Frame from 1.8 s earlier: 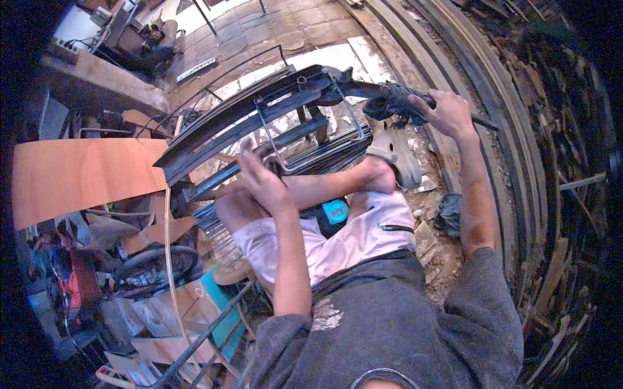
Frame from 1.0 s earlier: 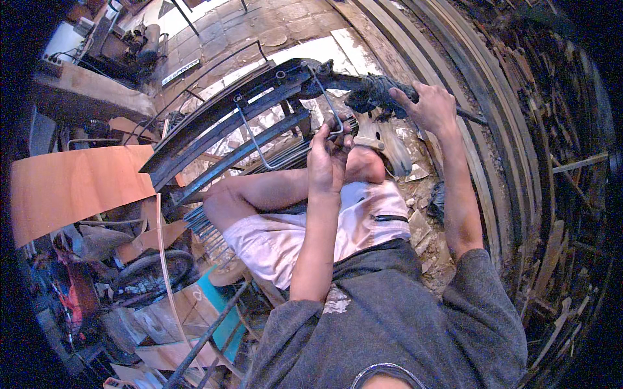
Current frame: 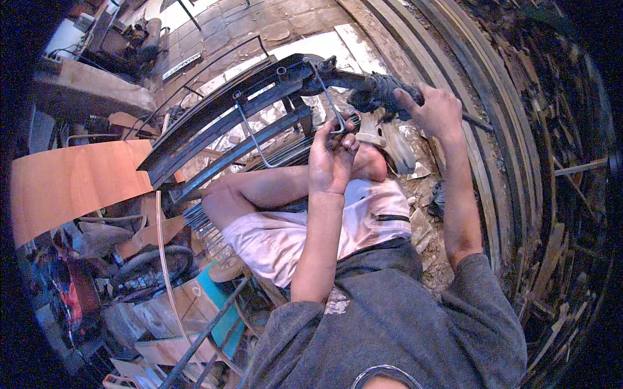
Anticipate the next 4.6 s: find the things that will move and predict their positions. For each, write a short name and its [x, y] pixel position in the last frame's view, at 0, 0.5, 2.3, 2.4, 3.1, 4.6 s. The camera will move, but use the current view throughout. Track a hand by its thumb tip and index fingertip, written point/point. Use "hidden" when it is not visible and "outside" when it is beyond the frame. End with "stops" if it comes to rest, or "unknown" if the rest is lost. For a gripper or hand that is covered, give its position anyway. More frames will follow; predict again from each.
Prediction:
rectangular bent steel rod loop: [289, 115] [291, 113] [290, 112] [295, 108] [289, 114] [313, 195]
cloth-wrapped metal bender lever: [389, 96] [395, 86] [299, 33] stops
left hand: [326, 122]/[343, 115] [326, 122]/[344, 118] [315, 133]/[331, 132] [314, 134]/[328, 135] [294, 148]/[311, 140] [277, 192]/[278, 172]
right hand: [397, 96]/[423, 98] [415, 79]/[432, 69] [350, 109]/[340, 117] [346, 119]/[335, 128] [341, 145]/[328, 134] [364, 183]/[357, 169]

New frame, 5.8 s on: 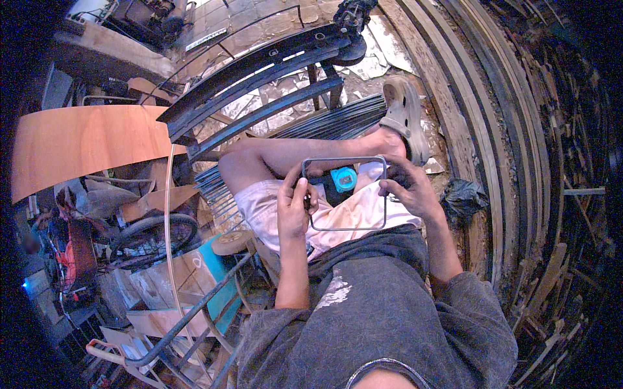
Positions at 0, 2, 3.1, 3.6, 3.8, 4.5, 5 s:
rectangular bent steel rod loop: [346, 194] [354, 196] [352, 199] [357, 186] [356, 186] [357, 165] [375, 100]
left hand: [303, 179]/[304, 163] [310, 186]/[311, 168] [309, 188]/[309, 170] [307, 176]/[311, 156] [293, 170]/[310, 153] [318, 110]/[333, 103] [332, 143]/[321, 127]
right hand: [382, 184]/[381, 157] [396, 173]/[386, 170] [396, 177]/[387, 171] [408, 159]/[398, 145] [405, 156]/[398, 140] [379, 167]/[374, 171] [418, 125]/[398, 131]

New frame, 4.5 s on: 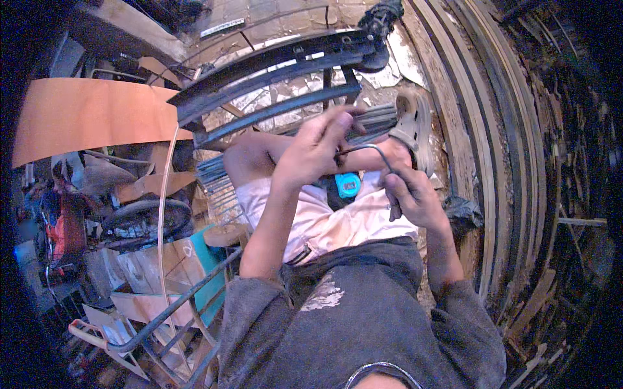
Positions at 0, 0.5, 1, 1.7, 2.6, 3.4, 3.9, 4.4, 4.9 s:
rectangular bent steel rod loop: [368, 173] [393, 112] [344, 80] [346, 80] [346, 79] [350, 75] [354, 76] [349, 74] [347, 76]
left hand: [338, 114]/[352, 108] [345, 148]/[334, 131] [303, 79]/[296, 67] [325, 110]/[301, 90] [325, 115]/[308, 93] [324, 95]/[299, 78] [323, 97]/[294, 79] [317, 90]/[295, 75] [318, 105]/[297, 83]
right hand: [389, 178]/[383, 181] [432, 141]/[412, 145] [396, 97]/[397, 89] [391, 84]/[389, 71] [392, 89]/[388, 67] [397, 70]/[390, 56] [394, 72]/[392, 60] [389, 60]/[389, 55] [395, 72]/[388, 57]

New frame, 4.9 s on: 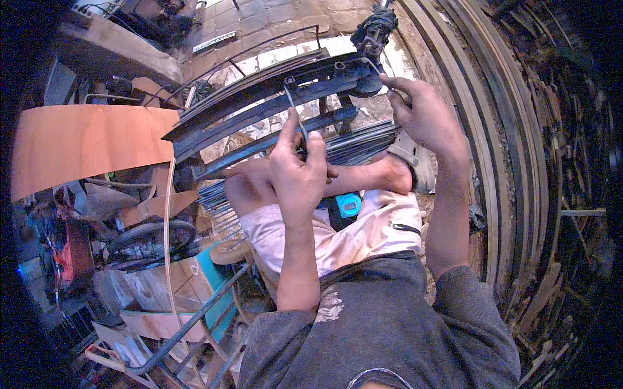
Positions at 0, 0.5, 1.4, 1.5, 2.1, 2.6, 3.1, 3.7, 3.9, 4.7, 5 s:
rectangular bent steel rod loop: [343, 104] [338, 109] [333, 48] [341, 49] [338, 47] [346, 108] [346, 109] [346, 111] [339, 111] [342, 113] [343, 114]
cloth-wrapped metal bender lever: [376, 28] [376, 28] [376, 28] [376, 28] [376, 28] [376, 28] [376, 28] [375, 34] [378, 40] [431, 103] [431, 111]
left hand: [314, 139]/[292, 114] [316, 150]/[293, 119] [241, 57]/[256, 49] [251, 61]/[269, 53] [270, 59]/[281, 52] [297, 117]/[296, 106] [319, 145]/[296, 124] [315, 145]/[298, 122] [314, 147]/[297, 124] [315, 154]/[289, 136] [314, 160]/[306, 142]
right hand: [392, 96]/[384, 80] [388, 105]/[382, 83] [414, 22]/[375, 24] [419, 25]/[377, 32] [405, 27]/[370, 46] [383, 81]/[371, 79] [385, 99]/[381, 80] [375, 18]/[376, 14] [376, 23]/[384, 18] [462, 96]/[476, 108] [464, 110]/[477, 123]

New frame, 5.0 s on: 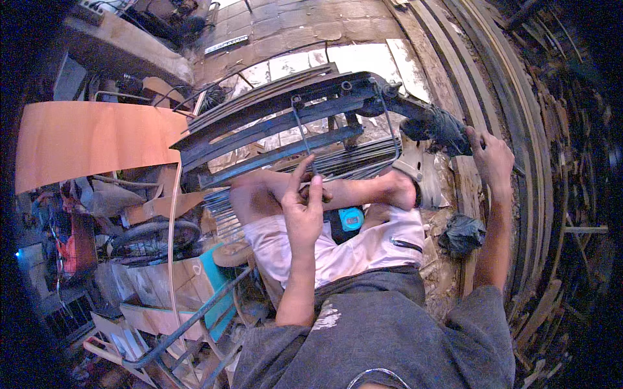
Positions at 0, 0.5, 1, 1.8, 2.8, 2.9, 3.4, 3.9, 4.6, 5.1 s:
rectangular bent steel rod loop: [349, 132] [347, 134] [348, 134] [344, 132] [343, 136] [342, 137] [345, 131] [349, 129] [352, 119] [347, 152]
left hand: [317, 177]/[310, 159] [315, 173]/[313, 159] [315, 176]/[308, 155] [310, 170]/[304, 159] [311, 178]/[304, 168] [311, 179]/[303, 168] [313, 174]/[305, 154] [312, 175]/[312, 156] [304, 152]/[291, 136] [304, 211]/[302, 189]
right hand: [471, 130]/[484, 143] [470, 126]/[483, 142] [469, 132]/[483, 143] [466, 140]/[480, 155] [466, 140]/[480, 155] [466, 140]/[480, 155] [470, 135]/[482, 140] [460, 157]/[468, 149] [420, 105]/[407, 98] [406, 180]/[410, 150]

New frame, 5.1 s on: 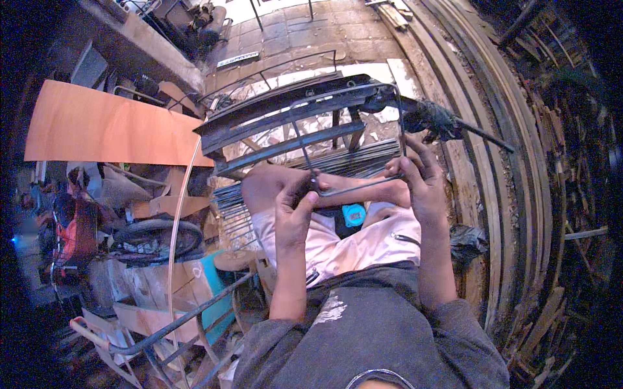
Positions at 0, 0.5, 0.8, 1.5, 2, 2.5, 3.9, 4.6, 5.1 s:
rectangular bent steel rod loop: [350, 138] [355, 182] [363, 205] [374, 220] [353, 239] [345, 238] [378, 264] [381, 272] [385, 269]
left hand: [312, 191]/[311, 172] [317, 203]/[322, 197] [328, 218]/[335, 218] [349, 232]/[355, 240] [332, 233]/[341, 234] [320, 244]/[330, 251] [350, 258]/[347, 269] [354, 265]/[352, 279] [351, 272]/[360, 281]
right hand: [402, 161]/[404, 137] [398, 188]/[393, 177] [397, 167]/[387, 174] [368, 199]/[376, 186] [364, 262]/[373, 240] [347, 216]/[347, 216] [360, 235]/[375, 243] [366, 246]/[381, 252] [371, 239]/[386, 249]

